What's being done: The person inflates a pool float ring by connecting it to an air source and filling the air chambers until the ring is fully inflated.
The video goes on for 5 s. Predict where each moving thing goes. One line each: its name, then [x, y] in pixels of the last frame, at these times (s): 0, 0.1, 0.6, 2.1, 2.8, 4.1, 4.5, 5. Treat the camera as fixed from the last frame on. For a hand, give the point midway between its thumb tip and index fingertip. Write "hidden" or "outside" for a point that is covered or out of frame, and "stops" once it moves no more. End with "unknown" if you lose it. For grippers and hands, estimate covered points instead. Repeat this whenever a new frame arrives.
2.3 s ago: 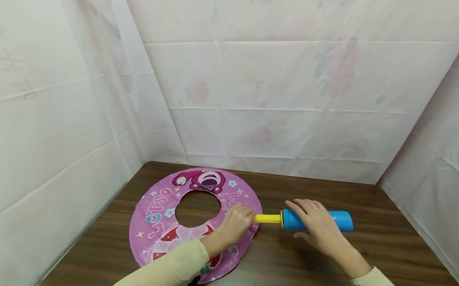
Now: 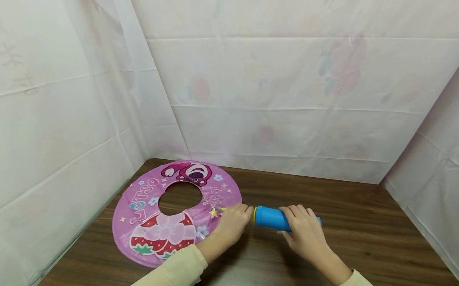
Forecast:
blue hand pump with yellow nozzle: [273, 218] [273, 216] [272, 212] [277, 205] [290, 209] [272, 210] [277, 207] [290, 208]
left hand: [242, 214] [242, 214] [246, 212] [247, 209] [246, 209] [250, 208] stops
right hand: [274, 222] [274, 221] [275, 214] [285, 207] [301, 212] [275, 213] [284, 211] [313, 212]

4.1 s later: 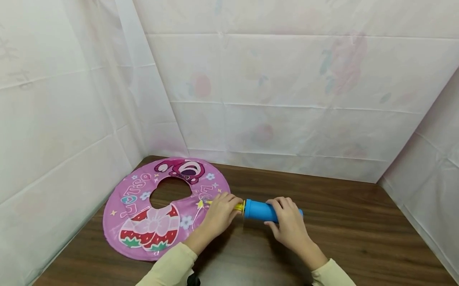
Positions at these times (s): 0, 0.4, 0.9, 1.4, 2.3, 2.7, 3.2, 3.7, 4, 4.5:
blue hand pump with yellow nozzle: [257, 211] [262, 208] [275, 209] [279, 205] [264, 200] [257, 202] [260, 202] [272, 202] stops
left hand: [237, 208] [236, 207] [235, 206] [235, 202] [234, 198] [236, 202] [234, 200] [231, 198] [229, 195] [232, 194]
right hand: [260, 213] [270, 212] [297, 214] [304, 209] [273, 204] [260, 205] [267, 205] [293, 206] [305, 204] [297, 205]

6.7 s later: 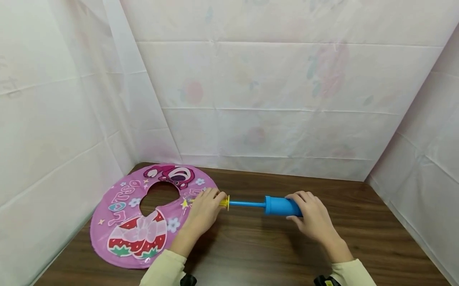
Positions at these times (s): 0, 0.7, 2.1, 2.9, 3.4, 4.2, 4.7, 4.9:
blue hand pump with yellow nozzle: [260, 205] [252, 203] [258, 203] [261, 204] [252, 202] [244, 202] [250, 203] [255, 203]
right hand: [281, 208] [263, 206] [280, 205] [282, 207] [264, 204] [247, 204] [263, 206] [275, 206]

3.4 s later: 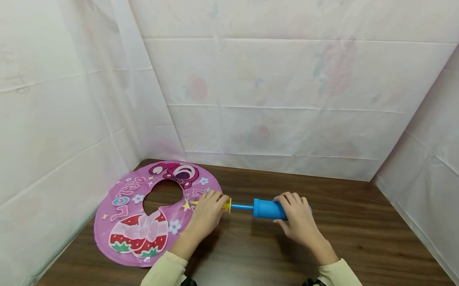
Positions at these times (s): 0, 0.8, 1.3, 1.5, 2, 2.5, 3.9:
blue hand pump with yellow nozzle: [255, 208] [247, 208] [253, 209] [259, 210] [270, 209] [261, 207] [258, 209]
right hand: [268, 212] [251, 210] [268, 213] [279, 215] [300, 212] [281, 209] [275, 212]

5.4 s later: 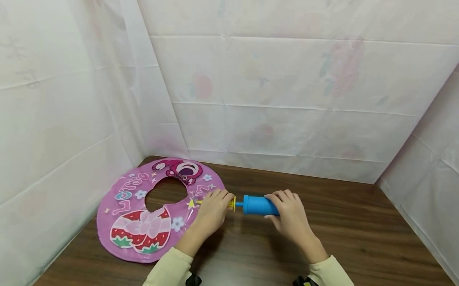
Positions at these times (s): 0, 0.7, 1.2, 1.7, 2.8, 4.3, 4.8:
blue hand pump with yellow nozzle: [252, 205] [254, 208] [267, 210] [271, 208] [249, 207] [265, 206] [254, 210]
right hand: [259, 208] [264, 212] [291, 215] [297, 211] [252, 210] [284, 207] [264, 213]

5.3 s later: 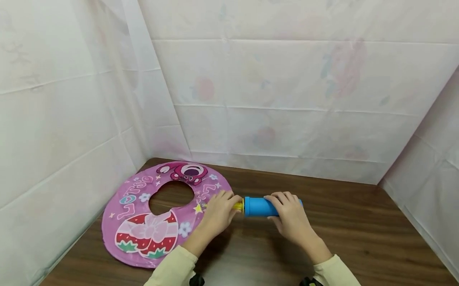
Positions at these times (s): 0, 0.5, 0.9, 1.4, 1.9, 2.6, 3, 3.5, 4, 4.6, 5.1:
blue hand pump with yellow nozzle: [255, 207] [259, 206] [269, 202] [276, 200] [266, 201] [253, 205] [262, 202] [275, 197] [270, 198] [258, 200] [253, 202]
right hand: [260, 209] [269, 209] [291, 204] [305, 202] [283, 202] [259, 207] [275, 202] [301, 197] [293, 199] [266, 203] [257, 203]

